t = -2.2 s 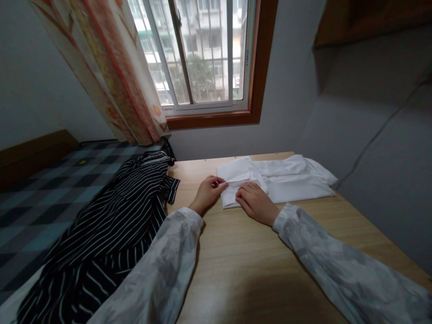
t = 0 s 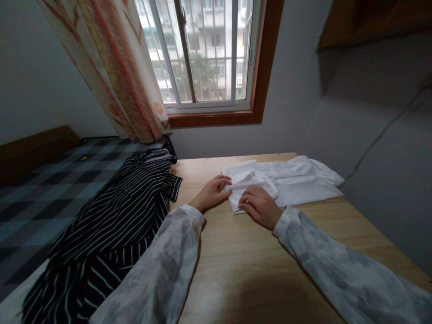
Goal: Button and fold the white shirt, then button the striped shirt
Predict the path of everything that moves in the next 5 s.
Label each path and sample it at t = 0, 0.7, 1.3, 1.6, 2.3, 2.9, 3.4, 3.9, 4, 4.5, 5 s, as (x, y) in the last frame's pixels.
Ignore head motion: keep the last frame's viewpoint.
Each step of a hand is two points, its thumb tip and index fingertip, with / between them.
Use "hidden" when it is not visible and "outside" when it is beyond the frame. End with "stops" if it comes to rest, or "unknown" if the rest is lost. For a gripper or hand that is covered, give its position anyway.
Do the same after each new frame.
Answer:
white shirt: (279, 183) (280, 182) (281, 182) (281, 182) (280, 182) (282, 181) (284, 182) (282, 178) (282, 178) (287, 172) (264, 189)
left hand: (231, 192)/(233, 187) (228, 181)/(228, 182) (231, 189)/(232, 183) (231, 188)/(231, 182) (218, 182)/(225, 179) (236, 191)/(241, 179) (233, 188)/(232, 187) (243, 202)/(237, 192) (243, 204)/(239, 191) (239, 210)/(243, 200) (206, 179)/(212, 176)
right hand: (239, 204)/(241, 207) (239, 204)/(239, 207) (239, 204)/(240, 206) (239, 203)/(241, 206) (236, 208)/(237, 209) (251, 182)/(253, 179) (249, 172)/(252, 180) (248, 166)/(250, 164) (249, 168)/(250, 165) (253, 171)/(254, 162) (281, 182)/(285, 180)

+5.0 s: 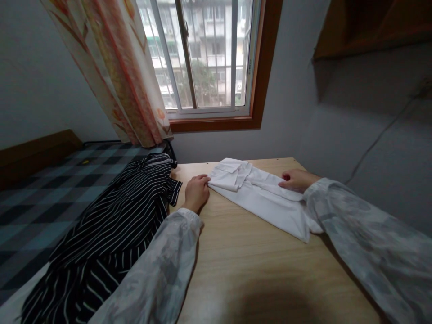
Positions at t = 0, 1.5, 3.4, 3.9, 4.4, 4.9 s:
white shirt: (263, 193) (253, 216) (256, 223) (255, 222) stops
left hand: (206, 183)/(212, 181) (199, 179)/(197, 185) (216, 185)/(213, 188) stops
right hand: (280, 187)/(284, 185) (247, 165)/(251, 166) (259, 178)/(264, 183) (258, 182)/(266, 184) unknown

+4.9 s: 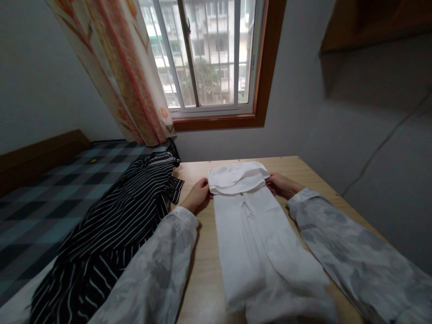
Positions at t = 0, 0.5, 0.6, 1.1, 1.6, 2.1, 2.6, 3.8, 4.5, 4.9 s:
white shirt: (252, 223) (250, 225) (251, 225) (250, 224) (249, 223) (239, 225) (238, 224) (238, 226) (241, 218) (245, 192)
left hand: (216, 185)/(213, 185) (214, 182)/(209, 185) (214, 182)/(209, 185) (213, 181)/(211, 186) (220, 186)/(211, 182) (228, 193)/(226, 179) (229, 194)/(230, 188) (230, 194)/(233, 185) (234, 204)/(233, 196) (235, 208)/(230, 197)
right hand: (260, 185)/(264, 184) (264, 181)/(267, 184) (264, 181)/(264, 184) (267, 178)/(264, 183) (260, 182)/(256, 175) (252, 184)/(249, 175) (249, 189)/(240, 185) (238, 184)/(238, 188) (242, 178)/(240, 168) (261, 168)/(265, 162)

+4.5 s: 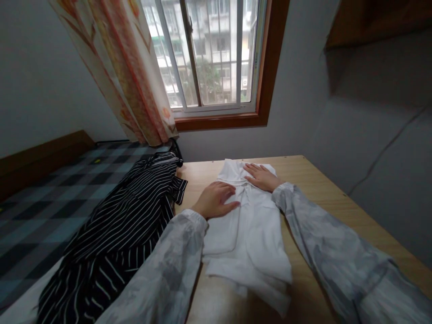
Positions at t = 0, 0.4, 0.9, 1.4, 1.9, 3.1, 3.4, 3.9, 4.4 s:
white shirt: (246, 218) (250, 192) (246, 184) (248, 183) (240, 178) (245, 177) (245, 177) (259, 183) (257, 184)
left hand: (239, 204)/(237, 195) (240, 208)/(235, 196) (216, 196)/(222, 184) (250, 193)/(247, 177) (263, 195)/(263, 181) (267, 195)/(261, 180) (266, 195)/(261, 180) (259, 193)/(258, 179) (253, 184)/(253, 171)
right hand: (246, 177)/(243, 167) (265, 167)/(268, 161) (274, 173)/(282, 174) (281, 176)/(286, 168) (282, 173)/(286, 167) (286, 167)/(289, 161) (287, 171)/(287, 165) (293, 168)/(294, 160) (288, 159)/(288, 152)

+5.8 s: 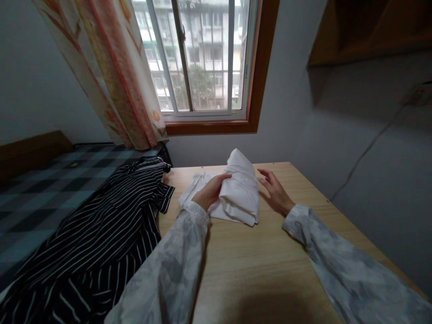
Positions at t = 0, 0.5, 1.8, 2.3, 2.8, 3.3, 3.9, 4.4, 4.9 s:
white shirt: (236, 191) (241, 200) (231, 201) (231, 201) (233, 198) (230, 200) stops
left hand: (234, 176)/(240, 178) (239, 185)/(243, 188) (204, 187)/(206, 198) (203, 185)/(203, 196) (209, 185)/(206, 195) (214, 190)/(210, 187) (218, 196)/(215, 192) stops
right hand: (260, 179)/(258, 171) (258, 176)/(257, 174) (257, 175)/(255, 178) (258, 173)/(256, 175) (263, 171)/(259, 172) (247, 185)/(247, 181) (240, 181)/(236, 176) (234, 181)/(233, 185) (234, 183)/(230, 179)

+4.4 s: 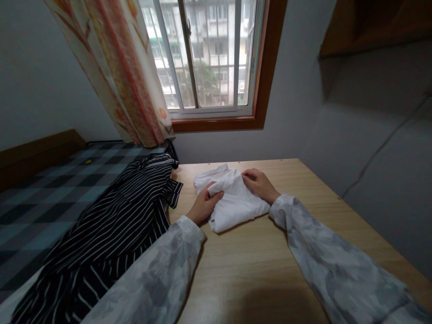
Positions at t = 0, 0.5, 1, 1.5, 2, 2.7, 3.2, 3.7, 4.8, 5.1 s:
white shirt: (236, 198) (236, 198) (238, 198) (238, 197) (244, 198) (243, 195) (246, 193) (243, 195) (243, 196) (246, 193)
left hand: (226, 193)/(224, 189) (226, 193)/(223, 189) (218, 187)/(217, 184) unknown
right hand: (242, 177)/(240, 181) (241, 179)/(237, 175) (253, 180)/(253, 174) (254, 180)/(255, 173) (261, 175)/(259, 169) (259, 183)/(261, 180) (263, 181)/(265, 180) (263, 181)/(264, 183) (255, 189)/(254, 178) (259, 185)/(259, 185)

